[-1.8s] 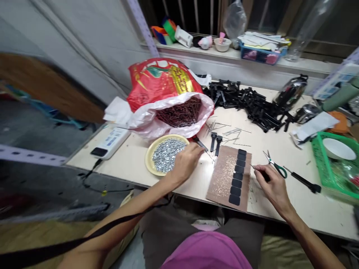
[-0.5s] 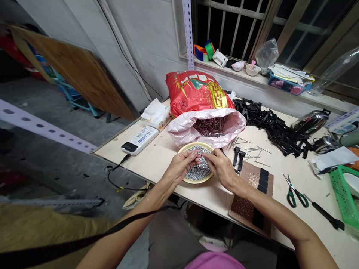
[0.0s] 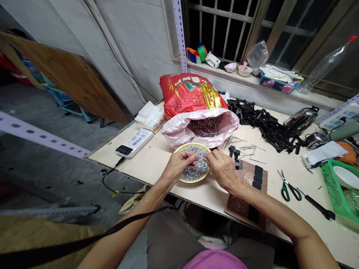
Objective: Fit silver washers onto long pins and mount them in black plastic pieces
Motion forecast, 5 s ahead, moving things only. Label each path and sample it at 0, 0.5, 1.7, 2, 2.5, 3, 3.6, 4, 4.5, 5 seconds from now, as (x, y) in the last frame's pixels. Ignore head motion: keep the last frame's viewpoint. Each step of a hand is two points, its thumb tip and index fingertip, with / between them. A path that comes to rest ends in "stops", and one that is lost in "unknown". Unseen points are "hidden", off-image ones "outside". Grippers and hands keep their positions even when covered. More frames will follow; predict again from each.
black plastic piece with long pin: (210, 158) (213, 158) (230, 167) (271, 179) (265, 175) (266, 188) (267, 184) (272, 206) hidden hidden
left hand: (201, 156)/(197, 156) (206, 158)/(201, 159) (212, 161)/(211, 157) (235, 195)/(239, 185) (232, 201)/(240, 188) (252, 193)/(251, 189) (251, 193)/(246, 190) (250, 187)/(246, 190) (223, 167)/(221, 170) (230, 176)/(227, 180)
right hand: (205, 156)/(206, 159) (209, 159)/(210, 161) (227, 167)/(223, 166) (269, 179)/(264, 178) (263, 172)/(260, 173) (264, 188)/(260, 188) (265, 185)/(260, 186) (269, 208)/(267, 211) (232, 227)/(232, 241) (245, 167)/(242, 170)

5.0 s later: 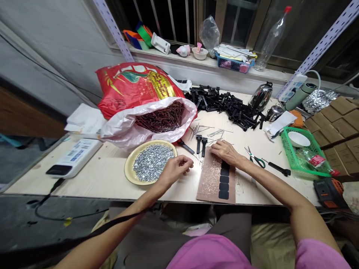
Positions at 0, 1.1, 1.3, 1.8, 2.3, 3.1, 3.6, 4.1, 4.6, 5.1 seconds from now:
black plastic piece with long pin: (187, 147) (181, 145) (178, 140) (174, 142) (175, 142) (181, 145) (169, 146) (168, 146) stops
left hand: (193, 162)/(191, 166) (172, 150)/(170, 147) (164, 147)/(162, 143) (160, 144)/(155, 142) (161, 145)/(160, 147) (157, 150)/(157, 154) (152, 148)/(151, 150) (152, 148)/(147, 151) (158, 151)/(157, 150) (154, 151)/(153, 151)
right hand: (212, 150)/(210, 154) (182, 151)/(182, 155) (177, 141)/(171, 141) (170, 145)/(165, 145) (169, 144)/(169, 144) (176, 146)/(175, 147) (164, 150)/(158, 149) (164, 150)/(159, 150) (164, 148)/(166, 151) (162, 149)/(164, 151)

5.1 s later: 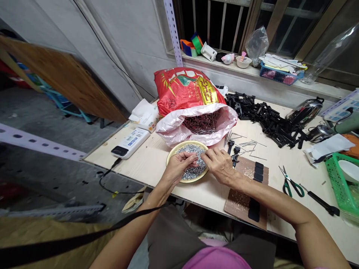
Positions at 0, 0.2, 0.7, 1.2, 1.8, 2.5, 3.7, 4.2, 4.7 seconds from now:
black plastic piece with long pin: (207, 155) (207, 155) (208, 156) (208, 159) (210, 160) (213, 159) (193, 179) (191, 182) (186, 179)
left hand: (198, 156)/(194, 155) (198, 156)/(195, 156) (199, 158)/(196, 157) (199, 160)/(195, 161) (199, 157)/(195, 160) (199, 156)/(199, 158) (210, 150)/(208, 153) (213, 153)/(213, 154) (210, 157)/(210, 161)
right hand: (204, 155)/(203, 157) (203, 155)/(204, 158) (205, 157)/(204, 158) (201, 160)/(203, 162) (201, 160)/(202, 165) (203, 158)/(204, 162) (207, 144)/(205, 146) (210, 147)/(208, 149) (210, 155)/(209, 155)

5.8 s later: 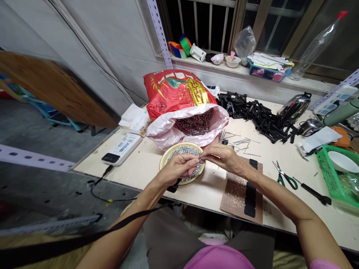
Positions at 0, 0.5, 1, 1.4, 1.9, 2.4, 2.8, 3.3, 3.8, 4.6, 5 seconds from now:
black plastic piece with long pin: (176, 183) (179, 179) (188, 166) (190, 167) (190, 169) (188, 166) (184, 172) (215, 161) (241, 162) (215, 174) (213, 175)
left hand: (202, 161)/(200, 166) (202, 154)/(205, 159) (201, 158)/(203, 159) (202, 160)/(205, 163) (202, 162)/(206, 164) (201, 158)/(202, 164) (205, 151)/(205, 157) (215, 140)/(214, 139) (229, 151)/(234, 149) (232, 154)/(228, 159) (234, 156)/(225, 165)
right hand: (203, 158)/(198, 159) (203, 152)/(199, 152) (203, 157)/(201, 157) (206, 158)/(202, 158) (206, 160)/(205, 162) (202, 155)/(200, 152) (212, 151)/(204, 135) (209, 150)/(207, 151) (237, 161)/(233, 163) (236, 151)/(225, 150) (234, 151)/(228, 152)

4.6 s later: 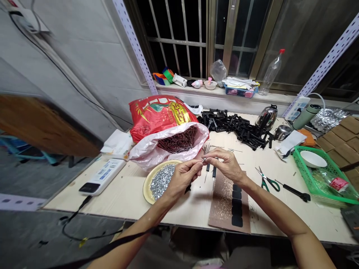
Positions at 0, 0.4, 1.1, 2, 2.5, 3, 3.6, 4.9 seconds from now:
black plastic piece with long pin: (190, 184) (188, 184) (201, 180) (252, 175) (257, 204) (257, 206) (257, 209) hidden
left hand: (204, 163)/(204, 169) (205, 164)/(202, 175) (202, 157)/(204, 157) unknown
right hand: (205, 159)/(199, 161) (204, 160)/(202, 162) (201, 164)/(199, 165) (244, 172)/(243, 174) (243, 198)/(241, 201) unknown

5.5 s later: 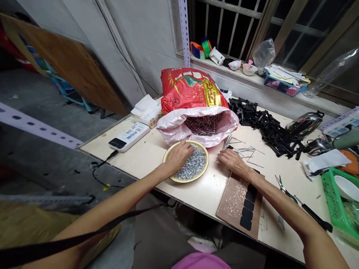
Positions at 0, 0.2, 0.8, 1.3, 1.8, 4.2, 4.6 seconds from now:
black plastic piece with long pin: (225, 153) (225, 151) (205, 157) (204, 157) (207, 160) (260, 178) (265, 180)
left hand: (191, 150)/(191, 153) (189, 151)/(191, 156) (190, 154)/(191, 155) (190, 153)/(190, 155) (196, 155)/(193, 154) unknown
right hand: (219, 158)/(216, 160) (220, 151)/(215, 149) (201, 161)/(189, 152) (201, 162)/(189, 153) (201, 161)/(196, 159) (255, 175)/(251, 175) (261, 175)/(259, 177)

